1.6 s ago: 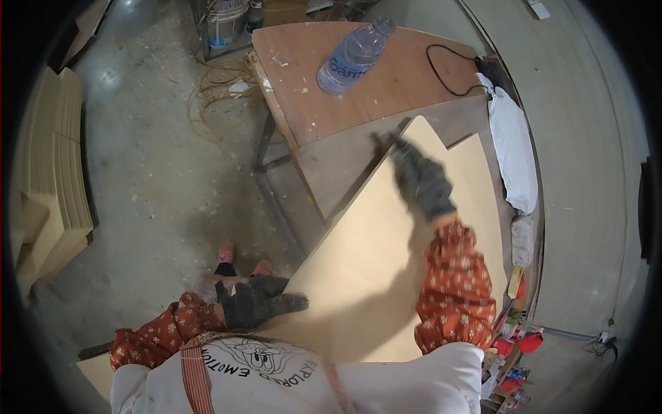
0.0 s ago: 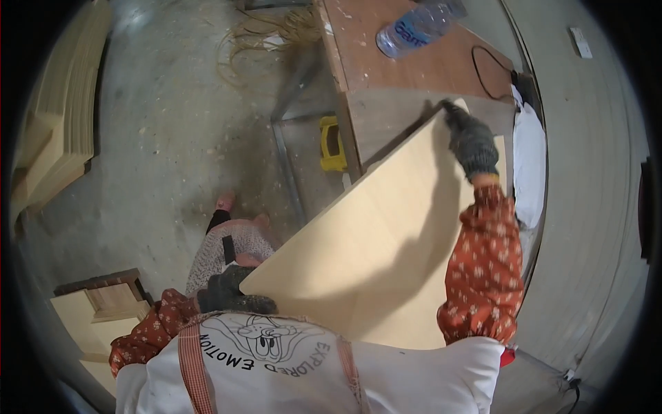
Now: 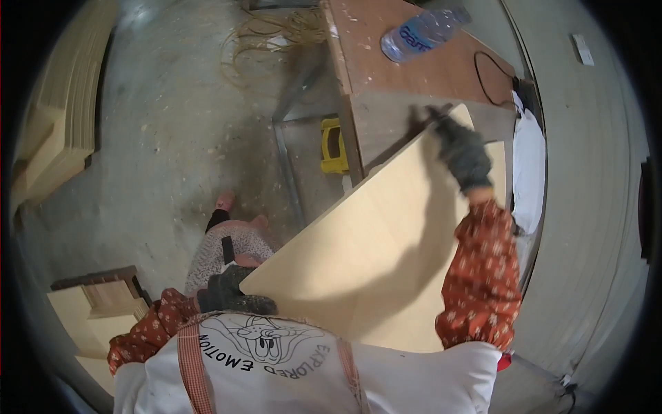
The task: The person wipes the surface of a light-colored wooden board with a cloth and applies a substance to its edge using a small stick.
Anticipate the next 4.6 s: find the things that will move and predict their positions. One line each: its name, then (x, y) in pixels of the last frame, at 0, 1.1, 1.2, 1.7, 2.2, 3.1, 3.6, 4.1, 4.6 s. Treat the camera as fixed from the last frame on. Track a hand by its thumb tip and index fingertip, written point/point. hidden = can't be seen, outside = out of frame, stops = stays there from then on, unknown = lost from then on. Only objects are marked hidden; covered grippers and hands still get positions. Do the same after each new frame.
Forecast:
light wooden board with notched corner: (388, 252) (348, 261) (350, 258) (349, 238) (347, 243) (360, 260) (346, 277) (343, 280) (342, 289)
thin dark metal blade: (434, 113) (329, 182) (308, 201) (460, 90) hidden hidden (314, 186) (380, 137) (274, 214)
left hand: (272, 303)/(282, 278) (247, 308)/(253, 293) (244, 308)/(251, 292) (240, 303)/(247, 287) (238, 307)/(244, 290) (277, 310)/(283, 300) (280, 319)/(290, 304) (274, 319)/(288, 303) (276, 321)/(286, 306)
right hand: (431, 144)/(425, 128) (371, 173)/(356, 159) (360, 187)/(339, 174) (461, 103)/(456, 89) (331, 212)/(334, 200) (249, 307)/(227, 285) (330, 216)/(309, 191) (387, 169)/(377, 144) (290, 249)/(281, 226)

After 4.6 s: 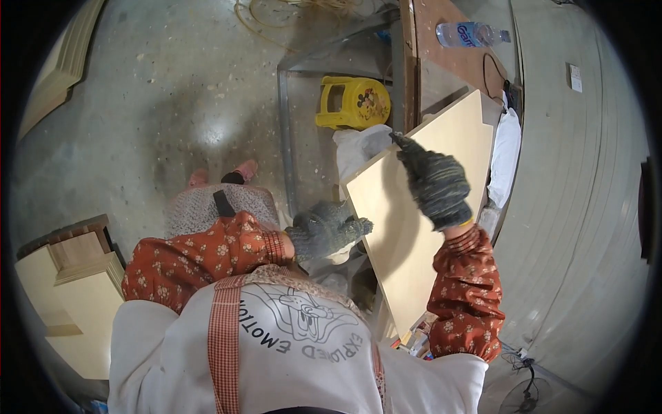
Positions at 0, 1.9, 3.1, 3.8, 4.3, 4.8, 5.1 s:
light wooden board with notched corner: (422, 207) (456, 192) (442, 241) (425, 231) (424, 232) (432, 230) (438, 241)
crumpled white cloth: (339, 255) (297, 118) (353, 143) (346, 125) (347, 129) (336, 114) (337, 119)
thin dark metal blade: (396, 138) (354, 184) (363, 205) (333, 171) (295, 110) (347, 176) (372, 209)
left hand: (356, 236)/(363, 224) (301, 102)/(307, 98) (383, 152)/(394, 165) (382, 129)/(398, 152) (395, 159)/(383, 154) (373, 128)/(390, 134) (381, 129)/(387, 131)
right hand: (405, 166)/(398, 148) (388, 199)/(395, 185) (341, 214)/(372, 215) (343, 223)/(359, 239) (285, 135)/(308, 137) (298, 149)/(328, 146) (359, 211)/(381, 204)

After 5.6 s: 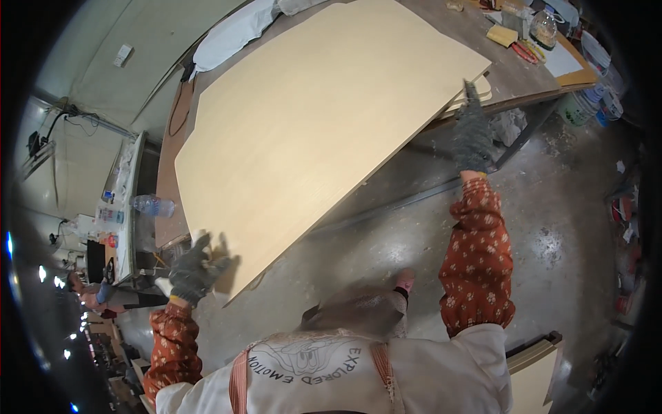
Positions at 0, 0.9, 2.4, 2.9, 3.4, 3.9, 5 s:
light wooden board with notched corner: (305, 124) (297, 149) (278, 139) (264, 109) (182, 117) (199, 124) (198, 155)
crumpled white cloth: (168, 285) (208, 252) (209, 230) (195, 232) (194, 229) (180, 274) (188, 258)
thin dark metal blade: (468, 87) (267, 260) (353, 167) (457, 78) (453, 41) (477, 62) (485, 81)
left hand: (227, 261)/(209, 243) (243, 281)/(238, 255) (251, 252)/(246, 236) (237, 250)/(233, 240) (240, 255)/(231, 241) (221, 279)/(186, 272) (215, 258)/(197, 237)
right hand: (461, 109)/(465, 85) (291, 273)/(278, 256) (393, 205)/(360, 172) (466, 110)/(464, 84) (457, 52)/(466, 53) (478, 73)/(485, 74) outside

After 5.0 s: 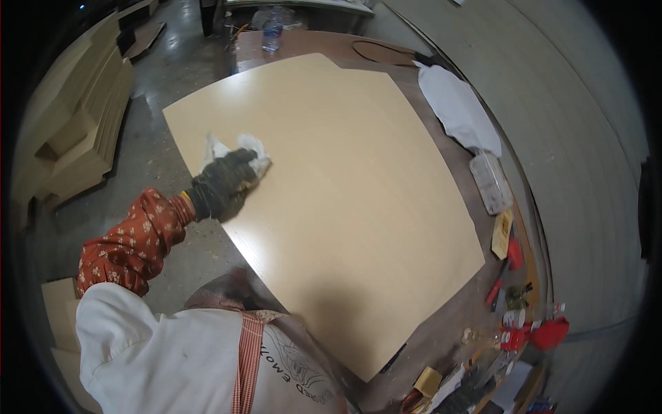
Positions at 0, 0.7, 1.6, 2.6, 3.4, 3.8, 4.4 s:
light wooden board with notched corner: (331, 197) (330, 176) (321, 161) (317, 129) (344, 185) (360, 210) (367, 219)
crumpled white cloth: (243, 155) (207, 209) hidden hidden hidden (185, 218) hidden
gray sandpaper piece: hidden (366, 91) (328, 97) (213, 147) (389, 104) (460, 188) (494, 249)
left hand: (245, 181)/(262, 166) (207, 194)/(212, 185) (230, 195)/(240, 186) (228, 181)/(244, 175) (212, 205)/(215, 198) (190, 193)/(189, 180) (191, 158)/(205, 157)
right hand: (467, 351)/(484, 348) (367, 106)/(375, 85) (330, 103)/(333, 100) (230, 145)/(214, 136) (386, 106)/(392, 105) (452, 188)/(453, 185) (491, 243)/(490, 244)

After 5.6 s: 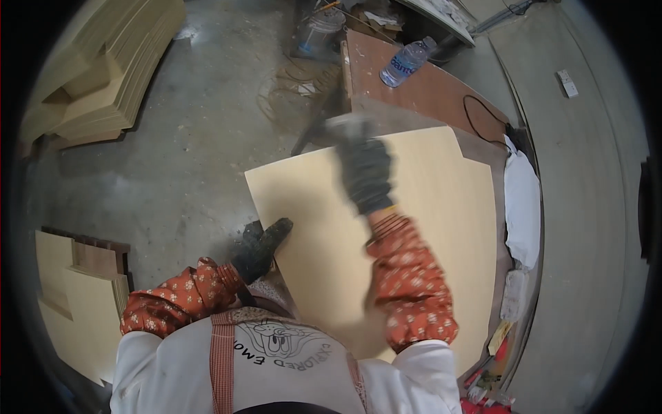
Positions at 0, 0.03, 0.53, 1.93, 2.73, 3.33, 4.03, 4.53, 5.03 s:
light wooden board with notched corner: (388, 238) (390, 235) (394, 237) (401, 292) (427, 394) (444, 369) (444, 360) (425, 347) (418, 360)
crumpled white cloth: (271, 275) (273, 274) (281, 268) (270, 150) (407, 413) (425, 390) (400, 388) (371, 383) (370, 381)
gray sandpaper piece: (350, 129) (315, 139) (288, 159) (363, 370) (374, 395) (385, 412) outside stops
left hand: (286, 228)/(290, 223) (286, 233)/(289, 224) (299, 234)/(302, 226) (256, 165)/(262, 146) (397, 413)/(408, 412) (410, 395)/(415, 396) (384, 399)/(394, 396) (361, 392)/(367, 393) (359, 389)/(366, 388)
right hand: (343, 149)/(342, 136) (320, 165)/(317, 149) (296, 190)/(289, 167) (350, 392)/(367, 392) outside outside (453, 373)/(464, 366) (484, 303)/(491, 296) (476, 335)/(483, 332)

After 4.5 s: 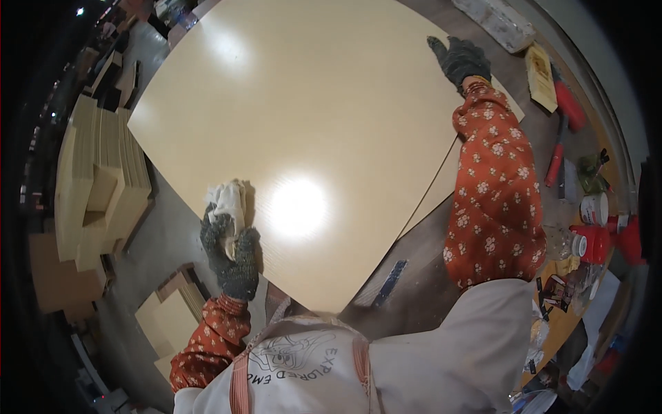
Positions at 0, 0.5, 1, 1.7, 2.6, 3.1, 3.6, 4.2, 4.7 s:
light wooden board with notched corner: (310, 124) (331, 155) (357, 189) (376, 166) (390, 146) (396, 137) (396, 129) (395, 143) (401, 137)
crumpled white cloth: (230, 204) (234, 204) (252, 179) (248, 190) (226, 218) (229, 227) (247, 264) (255, 272) (262, 273)
thin dark metal blade: (390, 283) (390, 283) (390, 283) (416, 311) (512, 275) (511, 256) (520, 251) (435, 250) (528, 244)
left hand: (245, 234)/(219, 216) (243, 230)/(226, 213) (252, 198)/(243, 184) (250, 213)/(239, 195) (229, 241)/(217, 228) (227, 241)/(222, 226) (235, 229)/(229, 216) (238, 232)/(240, 220) (248, 235)/(252, 229)
right hand: (430, 41)/(451, 37) (479, 93)/(503, 95) (499, 217)/(521, 216) (406, 304)/(418, 289) (503, 270)/(504, 269) (489, 250)/(509, 227) (494, 246)/(514, 225) (426, 248)/(444, 224) (503, 236)/(523, 215)

